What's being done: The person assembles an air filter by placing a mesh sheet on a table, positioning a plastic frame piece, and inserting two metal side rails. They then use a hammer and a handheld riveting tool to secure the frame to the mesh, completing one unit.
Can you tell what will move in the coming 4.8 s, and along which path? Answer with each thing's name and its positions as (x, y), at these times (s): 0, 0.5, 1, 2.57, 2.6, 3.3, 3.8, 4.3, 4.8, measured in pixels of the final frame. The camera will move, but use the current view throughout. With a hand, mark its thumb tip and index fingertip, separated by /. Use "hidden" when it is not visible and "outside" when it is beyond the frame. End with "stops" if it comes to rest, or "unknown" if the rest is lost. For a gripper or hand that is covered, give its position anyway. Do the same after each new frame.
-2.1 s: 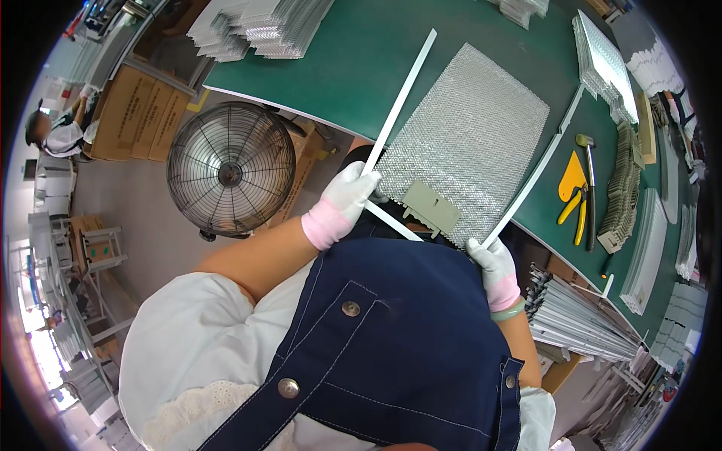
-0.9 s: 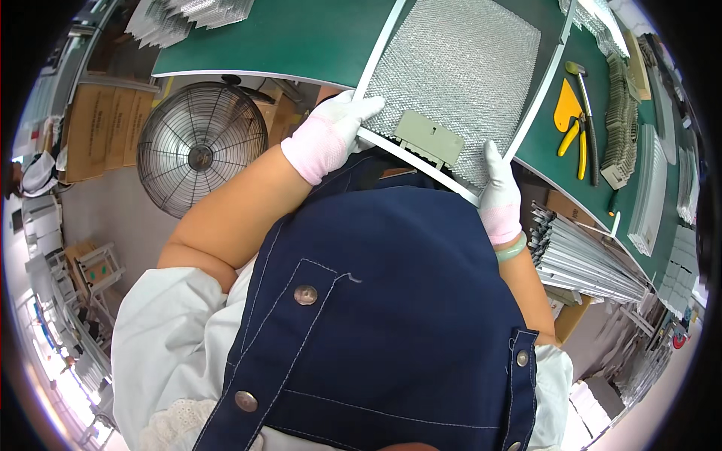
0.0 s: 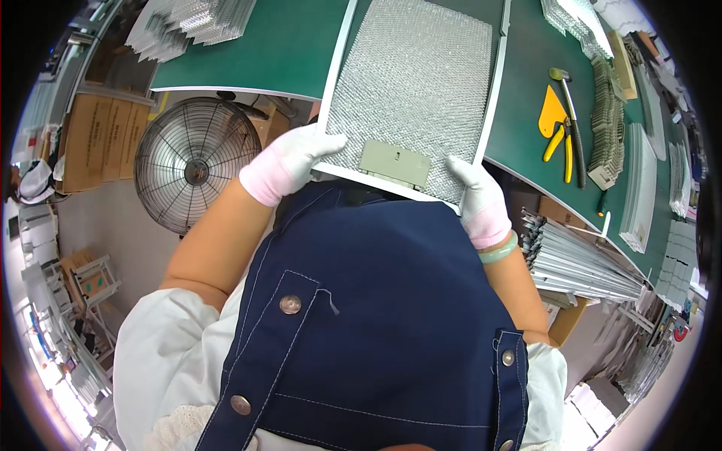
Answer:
metal mesh filter with frame: (412, 92) (439, 90) (444, 91) (444, 95) (444, 95) (440, 97) (439, 109) (463, 75) (503, 47)
left hand: (343, 135)/(356, 136) (385, 124)/(394, 121) (397, 135)/(402, 134) (395, 151)/(404, 145) (393, 159)/(402, 148) (373, 130)/(385, 137) (386, 109)/(388, 111) (405, 65)/(414, 63) (459, 83)/(459, 79)
right hand: (455, 161)/(446, 155) (486, 160)/(481, 151) (481, 160)/(477, 149) (479, 156)/(472, 150) (478, 156)/(471, 150) (490, 166)/(474, 160) (496, 161)/(482, 158) (508, 164)/(503, 149) (610, 108)/(596, 118)

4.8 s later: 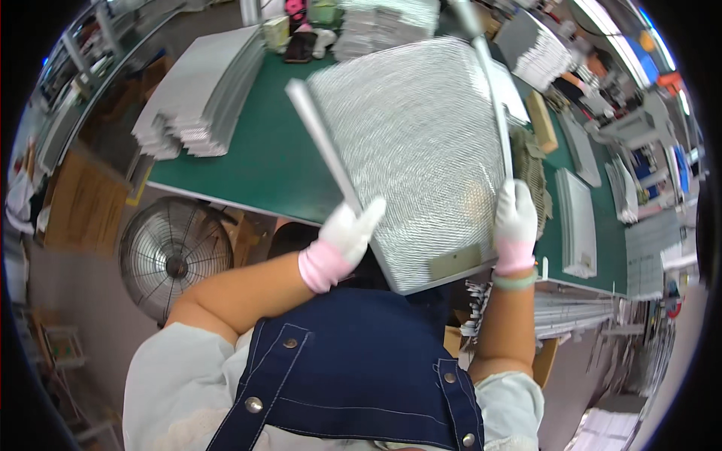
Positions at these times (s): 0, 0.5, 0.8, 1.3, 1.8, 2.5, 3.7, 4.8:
metal mesh filter with frame: (415, 163) (412, 252) (411, 273) (405, 262) (452, 250) (358, 257) (350, 267) (349, 263)
left hand: (382, 201)/(385, 195) (289, 312)/(313, 289) (459, 231)/(461, 207) (414, 196)/(396, 176) (345, 304)/(348, 281) (389, 189)/(375, 175) (372, 196)/(357, 191) (369, 201)/(351, 192)
right hand: (506, 180)/(500, 191) (494, 229)/(508, 243) (490, 229)/(499, 228) (468, 223)/(490, 235) (515, 247)/(513, 258) (437, 293)/(428, 257) (387, 200)/(413, 198) (397, 201)/(414, 205)

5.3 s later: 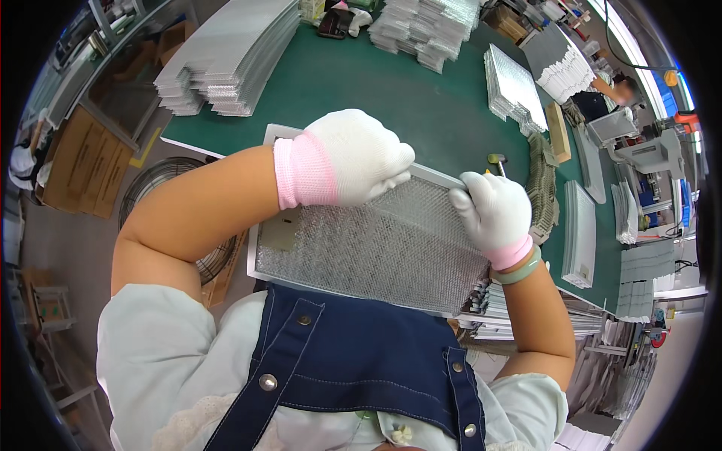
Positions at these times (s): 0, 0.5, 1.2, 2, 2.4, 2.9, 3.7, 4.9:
metal mesh filter with frame: (372, 237) (372, 235) (374, 237) (482, 132) (399, 268) (483, 147) (486, 104) (492, 104)
left hand: (395, 176)/(380, 168) (393, 175)/(376, 167) (390, 180)/(376, 172) (384, 164)/(392, 156) (372, 178)/(382, 172) (385, 163)/(395, 150) (486, 35)/(482, 35) (483, 41)/(478, 37)
right hand: (448, 192)/(465, 193) (469, 198)/(483, 201) (469, 224)/(473, 207) (444, 207)/(450, 185) (441, 202)/(437, 196) (442, 207)/(446, 196) (541, 136)/(540, 115) (562, 118)/(565, 81)

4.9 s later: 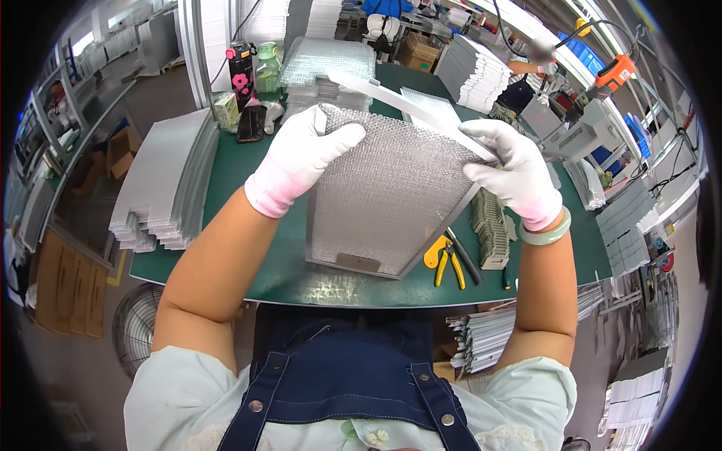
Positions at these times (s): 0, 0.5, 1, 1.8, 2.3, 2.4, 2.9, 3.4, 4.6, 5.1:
metal mesh filter with frame: (389, 192) (384, 209) (391, 264) (400, 263) (397, 266) (396, 266) (389, 270) (372, 148) (364, 182) (363, 181)
hammer with yellow tip: (458, 248) (458, 248) (458, 248) (458, 248) (458, 248) (458, 248) hidden hidden (473, 246) (538, 218)
left hand: (361, 133)/(360, 125) (356, 148)/(351, 136) (379, 204)/(376, 203) (394, 209)/(389, 172) (388, 211)/(386, 181) (385, 213)/(381, 183) (373, 222)/(355, 187) (483, 237)/(490, 205) (435, 259)/(417, 239) (436, 265)/(420, 233)
right hand: (467, 170)/(460, 127) (461, 176)/(447, 138) (442, 221)/(430, 199) (461, 233)/(454, 211) (458, 237)/(450, 217) (456, 235)/(449, 215) (418, 215)/(418, 198) (489, 252)/(495, 228) (512, 257)/(500, 230) (554, 241)/(561, 211)

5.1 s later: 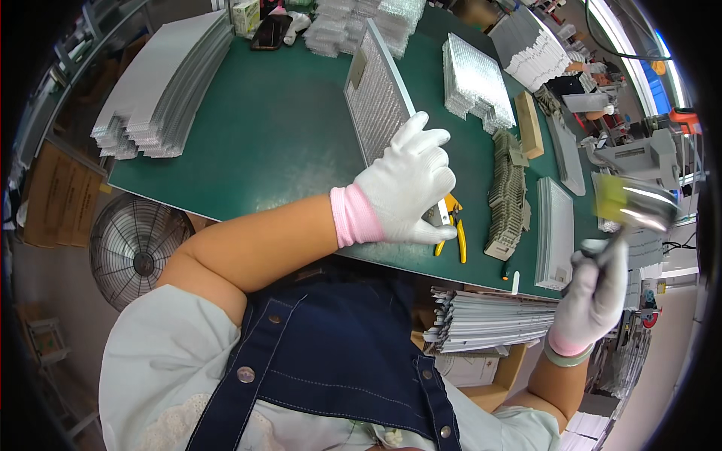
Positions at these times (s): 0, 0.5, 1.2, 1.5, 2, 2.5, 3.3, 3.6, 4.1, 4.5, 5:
metal mesh filter with frame: (380, 107) (384, 105) (422, 99) (432, 97) (444, 100) (443, 108) stops
hammer with yellow tip: (615, 239) (541, 235) (486, 200) (495, 241) stops
orange and gray fastening tool: (649, 153) (649, 153) (649, 153) (654, 152) (655, 130) (658, 197) (604, 142) (614, 174) (627, 163) (647, 176) (625, 156)
left hand: (443, 233)/(434, 188) (444, 238)/(436, 185) (459, 223)/(456, 188) (459, 219)/(462, 186) (481, 227)/(477, 201) (493, 225)/(500, 190) (497, 220)/(481, 193) (491, 217)/(483, 193) (491, 223)/(473, 193) (487, 219)/(471, 189) (492, 216)/(479, 192)
right hand: (587, 260)/(607, 230) (538, 261)/(549, 232) (470, 204)/(473, 194) (640, 162)/(640, 153) (681, 131)/(674, 107) (662, 180)/(673, 163) (612, 111)/(599, 85) (640, 124)/(619, 98) (654, 137)/(646, 111) (671, 177)/(676, 151) (671, 154)/(661, 118)

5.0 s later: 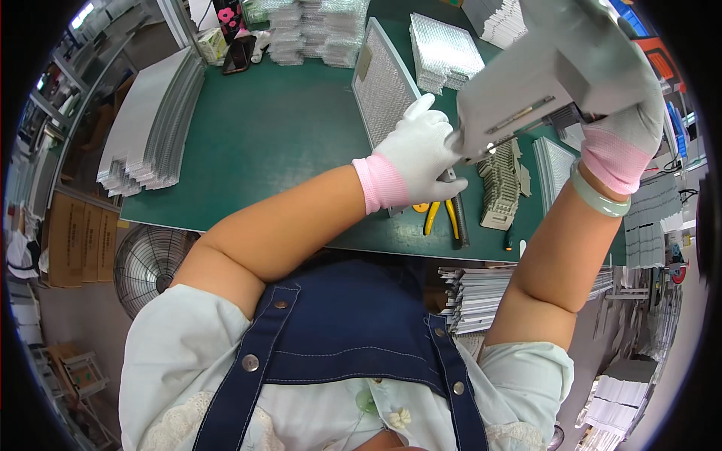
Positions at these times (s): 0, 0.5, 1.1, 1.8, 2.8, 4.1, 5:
metal mesh filter with frame: (386, 90) (386, 93) (386, 92) (392, 99) (349, 191) (426, 317) (441, 273)
orange and gray fastening tool: (564, 73) (559, 90) (515, 64) (510, 84) (595, 269) (528, 240) (611, 290)
left hand: (463, 185)/(445, 163) (461, 182)/(464, 161) (458, 181)/(462, 151) (465, 186)/(469, 160) (350, 130)/(339, 112) (376, 305)/(393, 303) (412, 246)/(422, 226)
right hand: (647, 69)/(623, 32) (619, 88)/(632, 58) (558, 50)/(549, 35) (566, 56)/(563, 35) (612, 183)/(613, 175) (574, 129)/(581, 121) unknown

